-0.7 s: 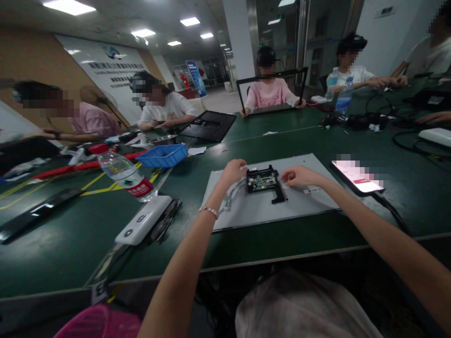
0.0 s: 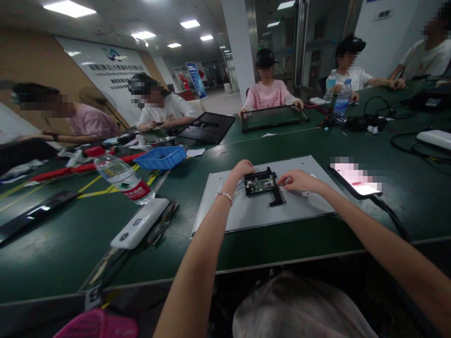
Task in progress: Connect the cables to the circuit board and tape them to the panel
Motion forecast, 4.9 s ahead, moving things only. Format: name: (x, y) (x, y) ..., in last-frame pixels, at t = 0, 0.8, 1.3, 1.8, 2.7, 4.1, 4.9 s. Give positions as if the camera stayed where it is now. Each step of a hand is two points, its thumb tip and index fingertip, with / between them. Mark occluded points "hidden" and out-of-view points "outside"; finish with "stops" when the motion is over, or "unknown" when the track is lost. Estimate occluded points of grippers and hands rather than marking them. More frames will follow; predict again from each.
white tape strip: hidden (252, 168) (253, 167) (283, 163) (290, 166) (249, 170) (251, 171)
white tape strip: (280, 184) (283, 184) (294, 174) hidden hidden hidden hidden
left hand: (253, 173)/(253, 171) (251, 175)/(254, 170) (252, 169)/(254, 168) (281, 165)/(282, 167) (258, 176)/(251, 165) (257, 197)/(249, 167) (257, 198)/(250, 167)
right hand: (285, 188)/(278, 186) (284, 183)/(283, 182) (296, 172)/(293, 168) (289, 164)/(286, 162) (293, 166)/(291, 158) (254, 170)/(251, 171) (255, 172)/(252, 173)

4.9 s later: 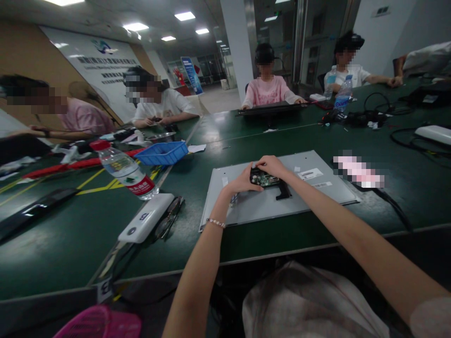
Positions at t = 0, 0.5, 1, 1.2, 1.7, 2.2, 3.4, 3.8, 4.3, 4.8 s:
white tape strip: hidden hidden hidden hidden hidden (296, 169) (285, 176) (284, 175) (284, 174) (280, 174)
left hand: (263, 190)/(254, 161) (263, 190)/(255, 161) (263, 191)/(255, 162) (263, 190)/(254, 163) (265, 190)/(253, 161) (275, 185)/(280, 173) (279, 183)/(286, 178) (280, 184)/(285, 179) (278, 182)/(283, 170) (275, 180)/(278, 167)
right hand: (259, 166)/(255, 167) (260, 167)/(255, 167) (259, 165)/(256, 165) (260, 167)/(255, 167) (268, 161)/(265, 162) (300, 170)/(296, 167) (286, 176)/(284, 176) (286, 177)/(283, 176) (287, 172)/(284, 173) (284, 176)/(280, 174)

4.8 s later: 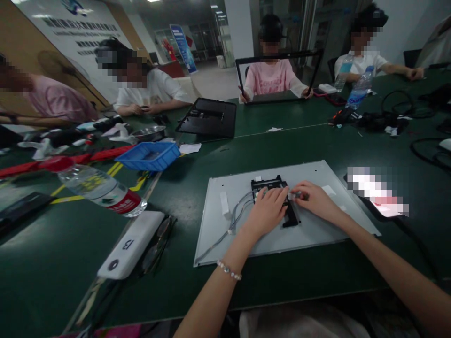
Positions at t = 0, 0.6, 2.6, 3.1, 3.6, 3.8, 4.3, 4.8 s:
white tape strip: (291, 195) (292, 193) (299, 200) stops

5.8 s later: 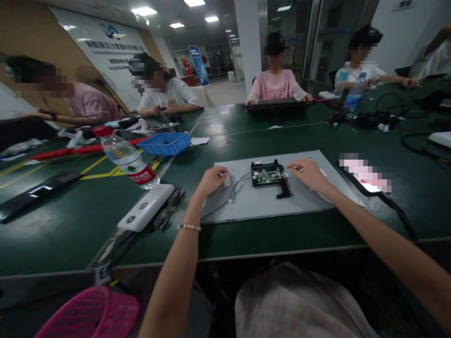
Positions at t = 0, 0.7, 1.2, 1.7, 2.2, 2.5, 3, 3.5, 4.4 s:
white tape strip: (227, 178) (236, 184) (236, 183) (239, 186) (239, 188) (239, 188) (239, 189) (239, 187) (227, 179)
left hand: (227, 176)/(229, 174) (235, 175)/(234, 177) (232, 172)/(233, 167) (239, 188)/(238, 180) (233, 181)/(235, 180) (237, 184)/(236, 181) (237, 184)/(237, 181) (233, 177)/(234, 175) (225, 175)/(230, 174)
right hand: (294, 169)/(287, 169) (248, 186)/(240, 176) (247, 196)/(240, 196) (248, 198)/(242, 199) (247, 204)/(249, 208) (247, 205)/(243, 206) (248, 204)/(243, 206) (252, 198)/(246, 200) (288, 175)/(287, 176)

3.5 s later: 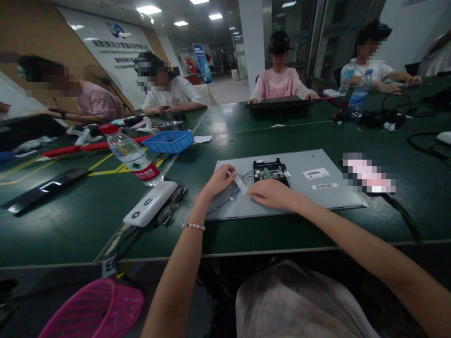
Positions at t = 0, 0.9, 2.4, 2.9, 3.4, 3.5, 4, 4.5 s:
white tape strip: (241, 185) (229, 177) hidden hidden hidden hidden hidden hidden
white tape strip: hidden hidden (260, 159) (288, 154) stops
right hand: (254, 196)/(248, 197) (290, 174)/(289, 174) (265, 157)/(261, 159) (297, 154)/(288, 152) (293, 156)/(287, 152) (290, 158)/(287, 151) stops

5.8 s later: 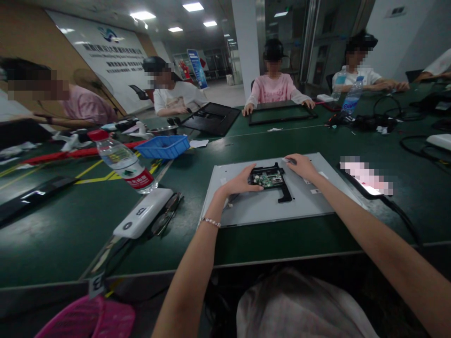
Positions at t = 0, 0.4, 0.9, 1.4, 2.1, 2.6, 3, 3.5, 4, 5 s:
white tape strip: (285, 160) (285, 158) (285, 160) (286, 160) (286, 160) (286, 160) (286, 160) (283, 163) (283, 163) (258, 165)
right hand: (288, 163)/(284, 159) (288, 163)/(283, 158) (288, 164)/(284, 159) (287, 164)/(284, 160) (286, 163)/(285, 160) (288, 163)/(285, 161) (289, 163)/(285, 159) (288, 167)/(280, 163) (286, 165)/(281, 165) (266, 164)/(257, 165)

